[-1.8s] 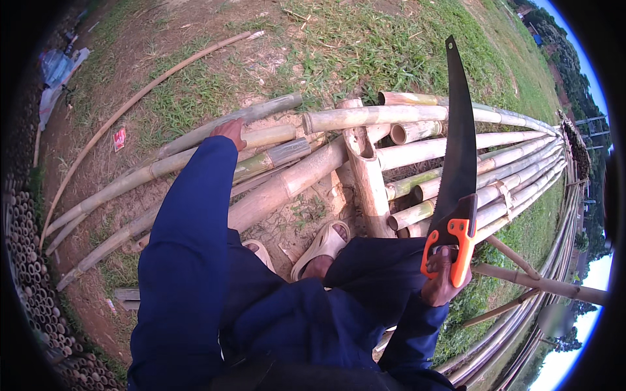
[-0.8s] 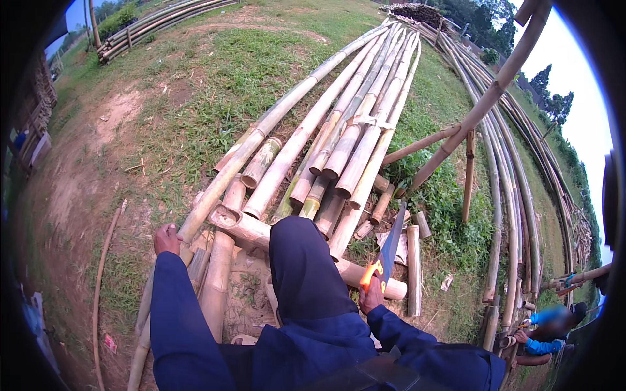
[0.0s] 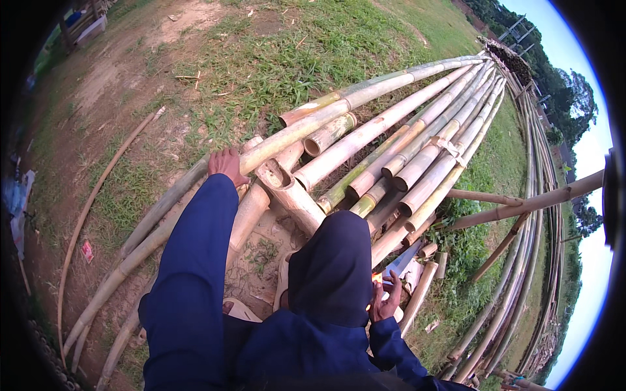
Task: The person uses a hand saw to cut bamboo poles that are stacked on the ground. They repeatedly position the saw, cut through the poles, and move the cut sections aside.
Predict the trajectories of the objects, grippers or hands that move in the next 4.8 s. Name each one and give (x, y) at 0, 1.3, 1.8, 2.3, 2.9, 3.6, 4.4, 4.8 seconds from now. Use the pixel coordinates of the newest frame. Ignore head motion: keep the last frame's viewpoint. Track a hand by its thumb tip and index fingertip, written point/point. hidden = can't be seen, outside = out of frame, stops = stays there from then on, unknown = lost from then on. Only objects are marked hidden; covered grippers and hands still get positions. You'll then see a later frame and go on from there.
long thick pale green bamboo pole: (337, 108) (231, 202) (237, 198) (218, 224) (199, 230) (230, 202) (236, 211) (228, 213)
left hand: (248, 179)/(233, 154) (105, 230)/(102, 220) (246, 210)/(230, 190) (214, 245)/(206, 233) (112, 317)/(101, 305) (220, 223)/(201, 200) (217, 249)/(200, 225) (172, 255)/(160, 237)
right hand: (379, 284)/(392, 272) (338, 242)/(349, 216) (351, 238)/(360, 213) (348, 232)/(359, 207) (360, 227)/(373, 204) (356, 228)/(369, 207) (357, 225)/(370, 202) (306, 204)/(304, 178)

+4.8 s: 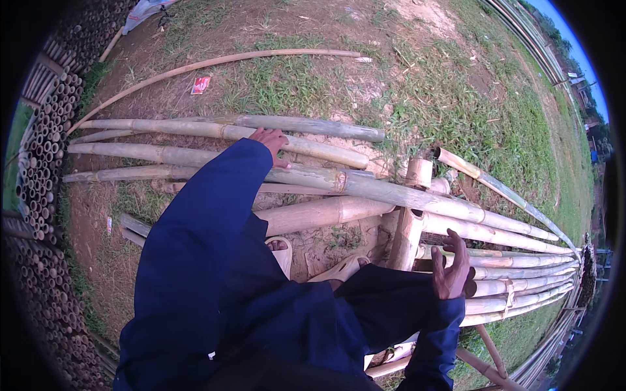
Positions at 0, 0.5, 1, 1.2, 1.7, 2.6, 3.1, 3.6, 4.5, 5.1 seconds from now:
thin tan bamboo stick: (201, 65) (201, 65) (201, 65) (246, 62) (228, 90) (198, 130) (182, 151) (202, 159) (237, 157) (223, 158)
left hand: (283, 166)/(286, 143) (265, 84)/(256, 82) (287, 68)/(279, 56) (288, 62)/(280, 49) (274, 89)/(274, 80) (248, 144)/(253, 133) (246, 164)/(236, 154) (284, 171)/(272, 159) (312, 174)/(303, 158) (313, 180)/(307, 167)
right hand: (435, 248)/(449, 231) (352, 128)/(360, 115) (341, 133)/(354, 116) (341, 134)/(355, 115) (340, 132)/(354, 114) (425, 175)/(435, 144) (350, 193)/(363, 184) (395, 197)/(404, 186) (406, 195)/(410, 180) (397, 200)/(401, 185)

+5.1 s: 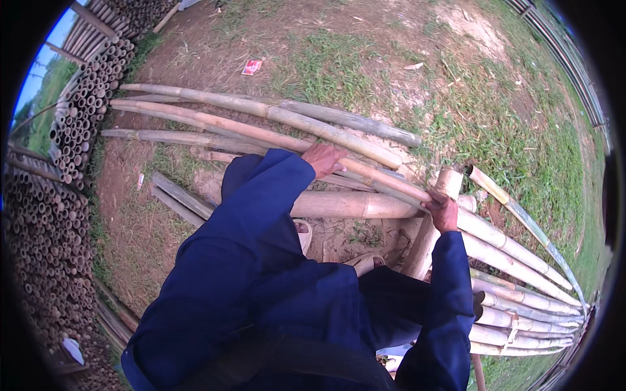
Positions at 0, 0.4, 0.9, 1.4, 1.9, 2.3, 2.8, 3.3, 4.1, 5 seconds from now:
hand saw with orange handle: hidden hidden hidden hidden hidden hidden (398, 349) (394, 349) (464, 386) (423, 225)
thin tan bamboo stick: (262, 135) (256, 135) (286, 142) (281, 141) (263, 135) (291, 146) (269, 133) (288, 140) (288, 142) (294, 143)
left hand: (344, 171)/(340, 158) (345, 172)/(344, 161) (354, 182)/(359, 154) (402, 202)/(410, 189) (382, 194)/(387, 183) (370, 188)/(377, 171) (368, 183)/(379, 163) (370, 186)/(382, 166) (374, 189)/(383, 170) (370, 188)/(378, 168)
right hand: (423, 205)/(428, 191) (423, 209)/(434, 187) (422, 214)/(430, 193) (427, 221)/(431, 195) (408, 216)/(413, 186) (417, 287)/(444, 265) (372, 347)/(380, 351) (368, 331)/(375, 331) outside (401, 260)/(403, 261)

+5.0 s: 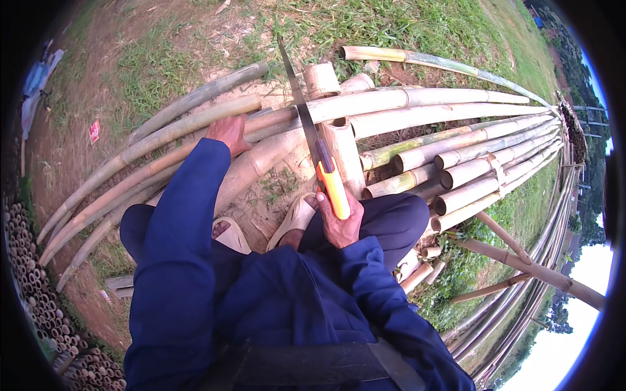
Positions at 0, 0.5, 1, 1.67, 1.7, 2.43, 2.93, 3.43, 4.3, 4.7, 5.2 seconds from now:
hand saw with orange handle: (315, 143) (317, 148) (308, 120) (326, 179) (323, 163) (312, 126) (312, 126) (316, 158) (313, 130) (320, 152) (311, 127)
thin tan bamboo stick: (161, 164) (162, 164) (161, 163) (161, 168) (161, 164) (155, 168) (147, 156) (147, 156) hidden hidden hidden
left hand: (247, 144)/(242, 122) (247, 145)/(243, 120) (247, 144)/(243, 119) (246, 153)/(242, 125) (247, 151)/(243, 122) (257, 140)/(251, 116) (271, 131)/(254, 105) (263, 141)/(253, 118) (263, 141)/(252, 115) stops
right hand: (317, 194)/(322, 191) (322, 206)/(323, 196) (315, 178)/(320, 185) (336, 243)/(338, 225) (333, 224)/(334, 213) (323, 179)/(324, 179) (322, 183)/(323, 184) (324, 222)/(324, 212) (323, 186)/(323, 189) (331, 214)/(332, 207) (323, 192)/(325, 195)

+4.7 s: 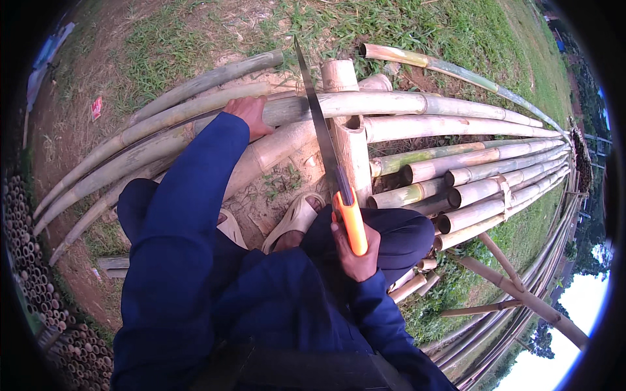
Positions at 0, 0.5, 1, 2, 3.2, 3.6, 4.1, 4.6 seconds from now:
hand saw with orange handle: (329, 156) (323, 127) (320, 116) (320, 129) (326, 144) (335, 182) (329, 159) (329, 167)
right hand: (333, 224)/(334, 217) (327, 200)/(328, 202) (321, 182)/(325, 189) (323, 201)/(325, 197) (333, 215)/(334, 209) (340, 251)/(342, 240) (335, 227)/(336, 219) (335, 234)/(338, 227)

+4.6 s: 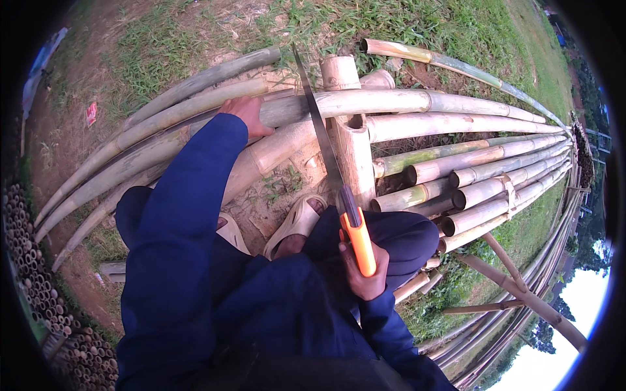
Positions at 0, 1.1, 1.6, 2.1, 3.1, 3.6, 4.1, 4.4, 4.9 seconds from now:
hand saw with orange handle: (332, 170) (320, 121) (316, 114) (319, 130) (320, 142) (321, 149) (325, 160) (321, 122) (317, 114)
right hand: (338, 240)/(341, 233) (320, 190)/(324, 195) (319, 184)/(323, 190) (322, 203)/(325, 205) (325, 210)/(328, 207) (325, 216)/(329, 211) (329, 225)/(333, 221) (322, 191)/(325, 193) (319, 181)/(324, 188)

